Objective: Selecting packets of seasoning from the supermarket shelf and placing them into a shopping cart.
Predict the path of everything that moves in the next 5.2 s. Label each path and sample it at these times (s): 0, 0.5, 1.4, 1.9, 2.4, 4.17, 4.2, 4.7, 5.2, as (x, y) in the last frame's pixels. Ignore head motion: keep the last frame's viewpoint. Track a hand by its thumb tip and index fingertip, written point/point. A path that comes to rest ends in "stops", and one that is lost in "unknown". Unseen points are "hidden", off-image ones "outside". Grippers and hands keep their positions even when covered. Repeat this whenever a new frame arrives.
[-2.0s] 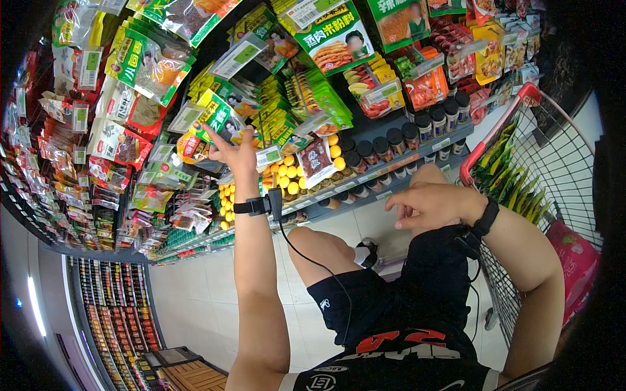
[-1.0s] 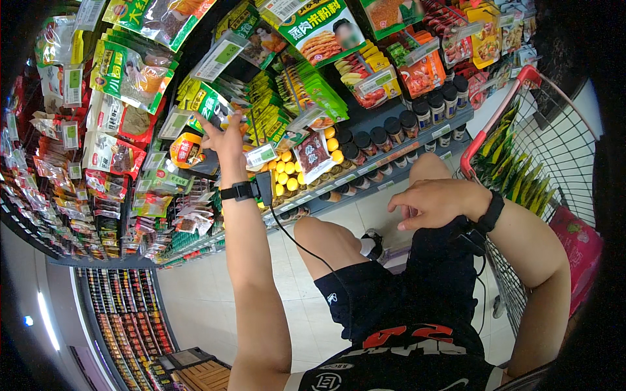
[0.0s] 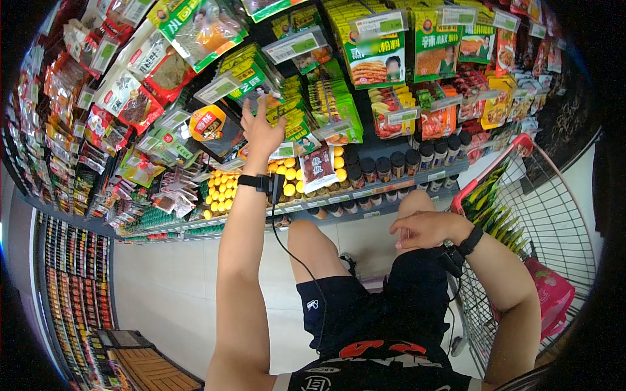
green and yellow black sesame packet: (250, 86) (255, 102) stops
green and yellow black sesame packet: hidden hidden hidden (518, 160) (473, 186) (348, 216) (349, 219) (356, 230) (355, 233)
left hand: (284, 120)/(264, 96) (372, 244)/(374, 229) (391, 300)/(392, 296) (387, 299)/(388, 294) (390, 287)/(391, 279) (345, 241)/(339, 235) (345, 241)/(337, 234) (352, 248)/(344, 236) (352, 245)/(356, 240)
right hand: (398, 249)/(395, 234) (401, 233)/(396, 219) (508, 171)/(505, 164) (515, 166)/(511, 175) (488, 190)/(500, 189) (364, 219)/(364, 220) (365, 220)/(364, 222) (365, 237)/(362, 233) (364, 239)/(361, 237)

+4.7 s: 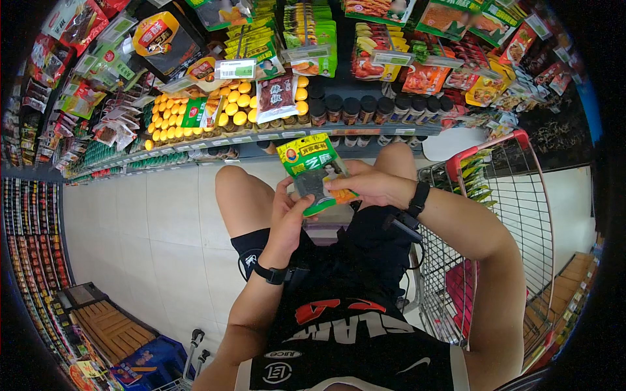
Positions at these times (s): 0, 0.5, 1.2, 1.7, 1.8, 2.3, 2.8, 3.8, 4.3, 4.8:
green and yellow black sesame packet: (316, 174) (315, 178) (313, 184) (316, 177) (316, 176) (315, 183) (307, 179) (229, 72) (209, 4) (204, 4)
left hand: (309, 195)/(300, 179) (310, 191)/(314, 186) (307, 191)/(313, 188) (308, 194)/(317, 200) (311, 195)/(318, 198) (311, 196)/(316, 191) (295, 188)/(305, 187) (270, 90)/(217, 54) (237, 18)/(179, 1) (226, 15)/(172, 8)
right hand: (326, 184)/(321, 179) (324, 187)/(321, 184) (324, 201)/(317, 192) (325, 186)/(324, 187) (325, 188)/(321, 186) (323, 184)/(316, 179) (322, 197)/(317, 191) (314, 204)/(318, 202) (320, 213)/(327, 205) (320, 217)/(326, 208)

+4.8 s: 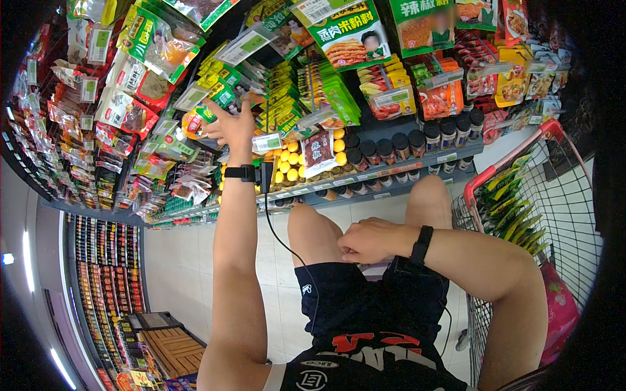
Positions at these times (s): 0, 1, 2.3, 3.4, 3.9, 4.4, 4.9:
green and yellow black sesame packet: (225, 95) (226, 91) (228, 88) (231, 82) (238, 83) (234, 94) (234, 94)
left hand: (246, 100)/(202, 103) (248, 99)/(204, 97) (239, 89)/(200, 99) (246, 82)/(212, 74) (258, 101)/(232, 73) (308, 212)/(306, 212) (377, 293)/(374, 291)
right hand: (347, 259)/(355, 251) (348, 258)/(353, 250) (351, 260)/(353, 252) (353, 261)/(355, 252) (355, 259)/(357, 250) (361, 246)/(371, 239) (349, 188)/(351, 191)

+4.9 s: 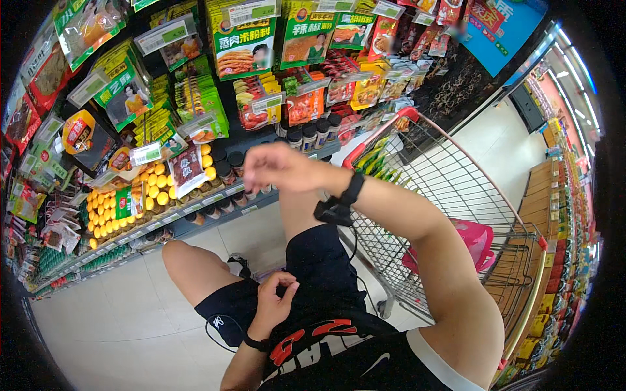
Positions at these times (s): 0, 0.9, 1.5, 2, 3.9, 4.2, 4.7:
green and yellow black sesame packet: hidden (401, 127) (399, 128) (273, 237) (221, 227) stops
right hand: (247, 175)/(247, 179) (394, 132)/(393, 141) (402, 124)/(399, 130) (336, 248)/(333, 243) (249, 236)/(239, 231) (252, 240)/(245, 236) (249, 235)/(246, 232)

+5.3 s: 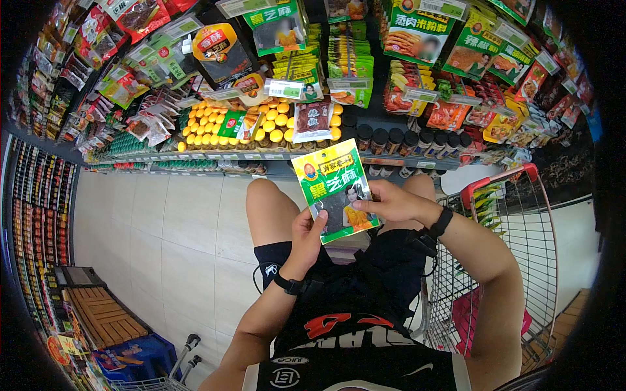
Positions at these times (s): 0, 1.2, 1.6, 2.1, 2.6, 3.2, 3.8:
green and yellow black sesame packet: (335, 191) (332, 188) (343, 183) (330, 163) (278, 96) (263, 32) (271, 25)
left hand: (324, 212)/(331, 206) (356, 215)/(305, 169) (359, 215)/(309, 161) (350, 202)/(300, 150) (303, 122)/(263, 89) (283, 51)/(240, 28) (288, 46)/(248, 21)
right hand: (355, 207)/(347, 201) (360, 213)/(349, 208) (359, 201)/(340, 198) (368, 183)/(342, 198) (349, 202)/(342, 208) (347, 221)/(346, 215) (348, 225)/(349, 219)

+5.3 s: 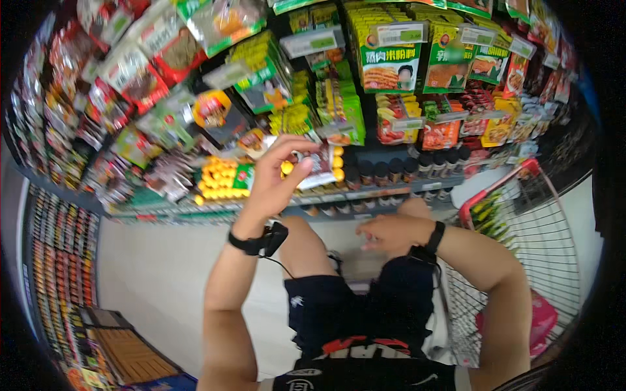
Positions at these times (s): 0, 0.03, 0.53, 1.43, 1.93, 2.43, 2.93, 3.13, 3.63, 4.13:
green and yellow black sesame packet: hidden hidden hidden hidden hidden hidden hidden hidden (525, 179) (454, 183)
left hand: (306, 162)/(310, 148) (306, 175)/(320, 162) outside outside outside (326, 290)/(331, 309) (383, 305)/(374, 313) (378, 308)/(367, 313) (373, 298)/(364, 304) (374, 289)/(376, 293)
right hand: (364, 250)/(362, 235) (365, 248)/(363, 234) (363, 247)/(359, 239) (364, 248)/(367, 238) (358, 240)/(359, 236) (518, 151)/(518, 171) (513, 191)/(514, 178) (509, 185)/(511, 174) (536, 174)/(534, 175) (490, 189)/(490, 154)

